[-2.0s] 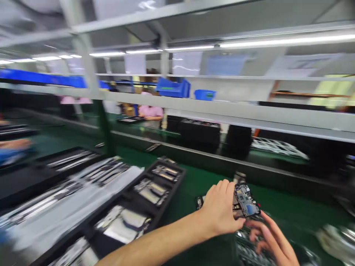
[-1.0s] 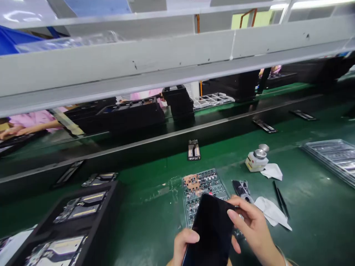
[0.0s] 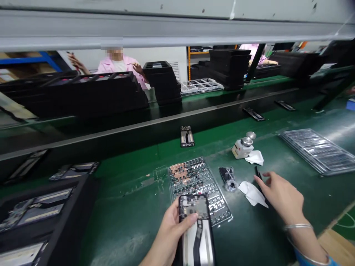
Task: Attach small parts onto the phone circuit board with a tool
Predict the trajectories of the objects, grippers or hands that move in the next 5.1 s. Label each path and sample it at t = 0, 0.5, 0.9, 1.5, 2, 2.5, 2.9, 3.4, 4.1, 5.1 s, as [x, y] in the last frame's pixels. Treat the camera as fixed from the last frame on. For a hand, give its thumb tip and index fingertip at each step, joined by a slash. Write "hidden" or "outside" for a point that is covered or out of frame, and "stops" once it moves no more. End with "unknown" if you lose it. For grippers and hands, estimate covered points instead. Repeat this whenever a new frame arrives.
open-backed phone assembly: [196, 233] [195, 251] [194, 258] [193, 255] [191, 259] [191, 249] [191, 250] [187, 241] [188, 250] [189, 251]
black tweezers: [259, 177] [218, 208] [203, 215] [202, 214] [201, 218] [215, 254] [223, 193] [210, 241] [206, 203] [230, 215]
left hand: [198, 211]/[193, 196] [200, 237]/[195, 212] [199, 241]/[196, 215] [197, 236]/[195, 209] [195, 234]/[195, 209] [191, 223]/[196, 227] [189, 218]/[192, 218] [181, 208]/[184, 206] [191, 213]/[192, 226] [192, 219]/[193, 234]
right hand: [257, 176]/[261, 178] [208, 212]/[208, 209] [201, 220]/[200, 221] [201, 216]/[197, 219] [202, 215]/[197, 223] [207, 230]/[195, 229] [216, 204]/[212, 207] [210, 242]/[205, 243] [190, 210]/[199, 220] [207, 211]/[209, 210]

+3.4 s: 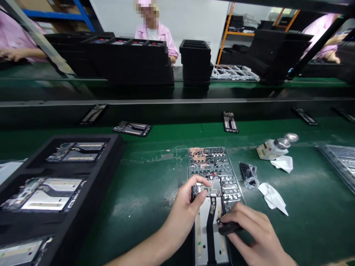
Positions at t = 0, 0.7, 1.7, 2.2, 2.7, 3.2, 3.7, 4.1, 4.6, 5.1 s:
open-backed phone assembly: [211, 220] [211, 229] [213, 230] [213, 232] [214, 232] [214, 232] [214, 232] [213, 233] [212, 229] [211, 228]
black tweezers: [229, 228] [234, 193] [267, 211] [261, 214] [262, 206] [264, 209] [268, 198] [239, 218] [244, 207] [238, 209]
left hand: [207, 189]/[210, 188] [218, 197]/[215, 209] [219, 202]/[218, 216] [220, 205]/[219, 218] [219, 204]/[218, 218] [219, 204]/[217, 218] [218, 203]/[216, 217] [220, 206]/[220, 220] [217, 200]/[215, 212] [216, 200]/[217, 212]
right hand: [229, 229]/[225, 227] [216, 194]/[221, 205] [237, 200]/[244, 200] [231, 201]/[237, 201] [237, 199]/[243, 202] [235, 202]/[241, 202] [251, 194]/[244, 199] [226, 202]/[218, 198] [226, 200]/[226, 205] [221, 204]/[221, 206]

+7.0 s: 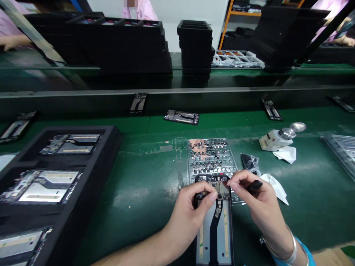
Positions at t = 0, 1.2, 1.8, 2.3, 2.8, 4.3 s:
open-backed phone assembly: [214, 220] [216, 223] [216, 223] [177, 212] [158, 195] [158, 195]
black tweezers: [254, 185] [241, 182] [240, 182] [190, 167] hidden [254, 197]
open-backed phone assembly: [182, 117] [182, 117] [182, 117] [182, 117] [198, 112] [235, 241]
left hand: [219, 192]/[218, 204] [219, 196]/[220, 209] [220, 197]/[221, 209] [148, 141]/[155, 146] [141, 137]/[150, 145] [202, 178]/[208, 182]
right hand: [232, 184]/[231, 189] [225, 183]/[224, 182] [224, 183]/[223, 181] [183, 173]/[183, 175] [205, 117]/[205, 113] [230, 186]/[221, 180]

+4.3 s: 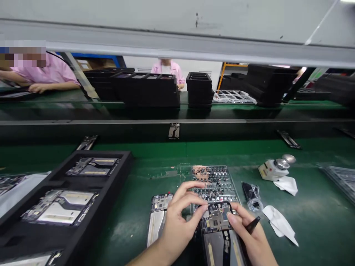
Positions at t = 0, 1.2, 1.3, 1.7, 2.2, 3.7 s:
black tweezers: [251, 225] [246, 216] [242, 218] [242, 222] [250, 220] [263, 222]
open-backed phone assembly: [222, 240] [224, 241] [223, 244] [221, 246] [219, 232] [226, 224]
left hand: [203, 204]/[209, 208] [220, 226]/[215, 216] [220, 231]/[217, 220] [219, 223]/[218, 224] [224, 234]/[216, 200] [205, 213]/[239, 248]
right hand: [229, 213]/[221, 208] [226, 215]/[224, 217] [223, 216]/[226, 220] [222, 220]/[228, 227] [227, 209]/[232, 220] [240, 211]/[237, 219]

